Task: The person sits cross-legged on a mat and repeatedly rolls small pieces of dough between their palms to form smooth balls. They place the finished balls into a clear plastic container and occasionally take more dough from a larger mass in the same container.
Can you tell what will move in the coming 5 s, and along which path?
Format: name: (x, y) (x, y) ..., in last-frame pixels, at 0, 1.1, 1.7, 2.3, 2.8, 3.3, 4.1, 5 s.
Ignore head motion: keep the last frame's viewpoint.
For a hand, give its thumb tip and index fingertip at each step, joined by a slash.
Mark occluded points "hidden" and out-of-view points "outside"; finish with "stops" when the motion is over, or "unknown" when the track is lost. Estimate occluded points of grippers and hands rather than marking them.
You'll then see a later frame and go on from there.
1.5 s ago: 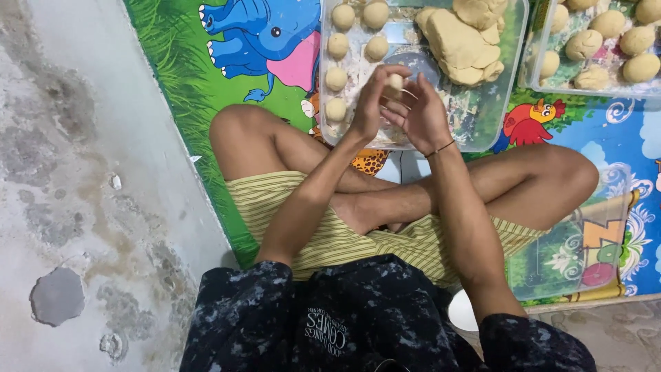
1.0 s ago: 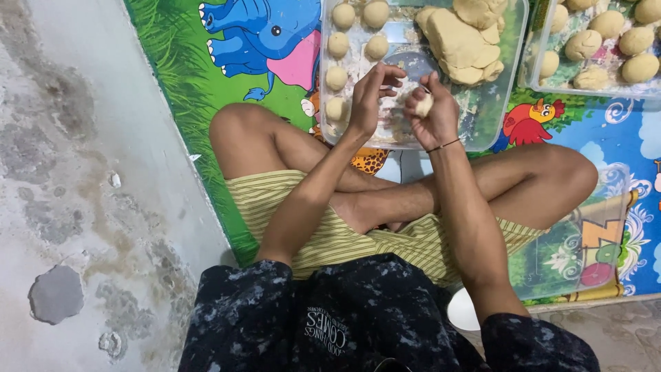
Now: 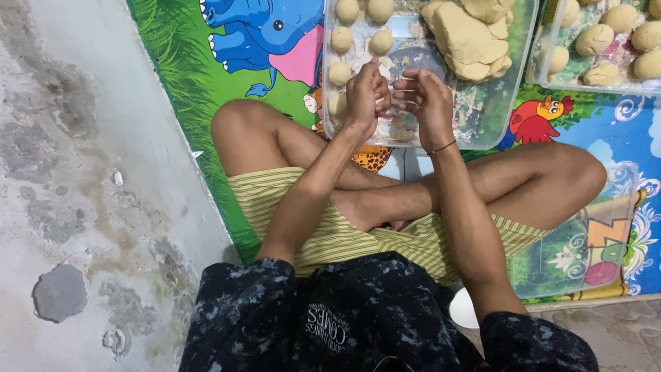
small dough ball: hidden (438, 94) (384, 75) (405, 89) (424, 102) (437, 105) hidden (436, 109)
left hand: (377, 60)/(372, 90) (425, 91)/(429, 73) (396, 68)/(395, 58) (409, 76)/(396, 108) (426, 93)/(430, 89) (404, 76)/(412, 72) (385, 60)/(378, 96) (384, 56)/(405, 74)
right hand: (421, 71)/(404, 76) (448, 63)/(439, 97) (436, 65)/(404, 67) (435, 68)/(417, 71) (434, 65)/(424, 86) (435, 71)/(440, 99) (416, 74)/(401, 78) (434, 74)/(446, 101)

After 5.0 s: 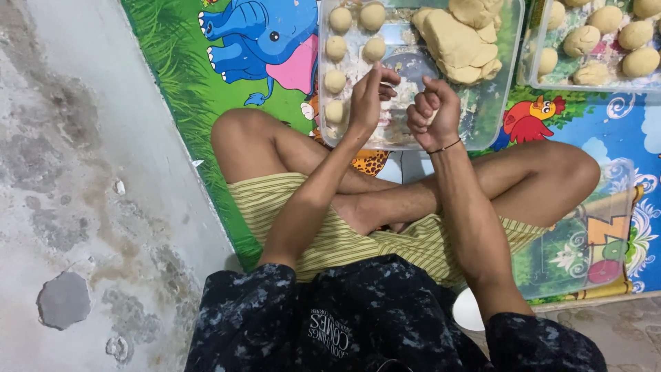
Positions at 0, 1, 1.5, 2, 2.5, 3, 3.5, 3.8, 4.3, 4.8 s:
small dough ball: (430, 114) (423, 110) (420, 108) (388, 99) (375, 114) (419, 107) (410, 99) (366, 92) (402, 94) (427, 116)
left hand: (376, 65)/(398, 81) (370, 62)/(368, 98) (394, 75)/(403, 71) (386, 73)/(394, 73) (373, 67)/(371, 100) (379, 72)/(398, 76) (384, 69)/(395, 73) (359, 63)/(369, 79) (390, 76)/(416, 81) (393, 77)/(401, 82)
right hand: (426, 80)/(438, 106) (402, 83)/(389, 89) (424, 73)/(425, 96) (433, 74)/(398, 83) (420, 74)/(395, 92) (435, 71)/(422, 96) (442, 70)/(411, 80) (436, 71)/(405, 77) (418, 74)/(397, 79) (423, 79)/(435, 104)

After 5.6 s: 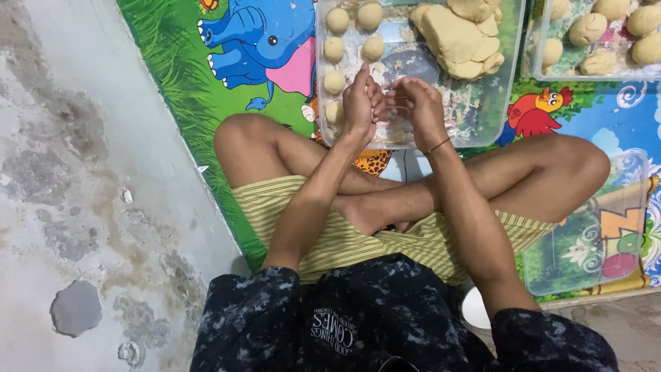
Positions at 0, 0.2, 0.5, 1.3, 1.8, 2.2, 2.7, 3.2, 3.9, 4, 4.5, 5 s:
small dough ball: (399, 100) (391, 97) (416, 108) (369, 104) (410, 104) (421, 107) (375, 100) (425, 101) (407, 100) (404, 100) (390, 99) (432, 99)
left hand: (367, 66)/(368, 97) (381, 72)/(409, 87) (369, 69)/(394, 77) (365, 67)/(368, 92) (381, 74)/(405, 84) (385, 66)/(399, 78) (373, 58)/(372, 91) (382, 61)/(399, 69) (401, 67)/(402, 101) (423, 86)/(428, 94) (383, 64)/(391, 85) (390, 66)/(415, 71)
right hand: (404, 80)/(393, 87) (410, 76)/(384, 79) (417, 71)/(419, 88) (425, 72)/(411, 78) (416, 72)/(405, 78) (422, 72)/(426, 94) (413, 73)/(401, 82) (428, 63)/(427, 90) (408, 75)/(393, 86) (413, 73)/(397, 76) (409, 78)/(398, 82) (442, 61)/(439, 91)

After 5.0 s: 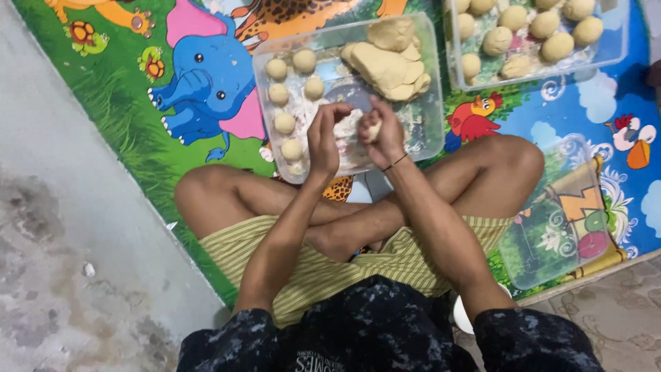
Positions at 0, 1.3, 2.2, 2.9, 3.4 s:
small dough ball: (373, 129) (328, 146) (346, 142) (351, 144) (348, 131)
left hand: (323, 110)/(349, 110) (311, 111)/(323, 137) (331, 117)/(361, 131) (341, 129)/(368, 126) (332, 115)/(348, 135)
right hand: (373, 95)/(377, 121) (374, 99)/(357, 109) (353, 106)/(336, 118) (336, 107)/(348, 128) (359, 108)/(348, 110)

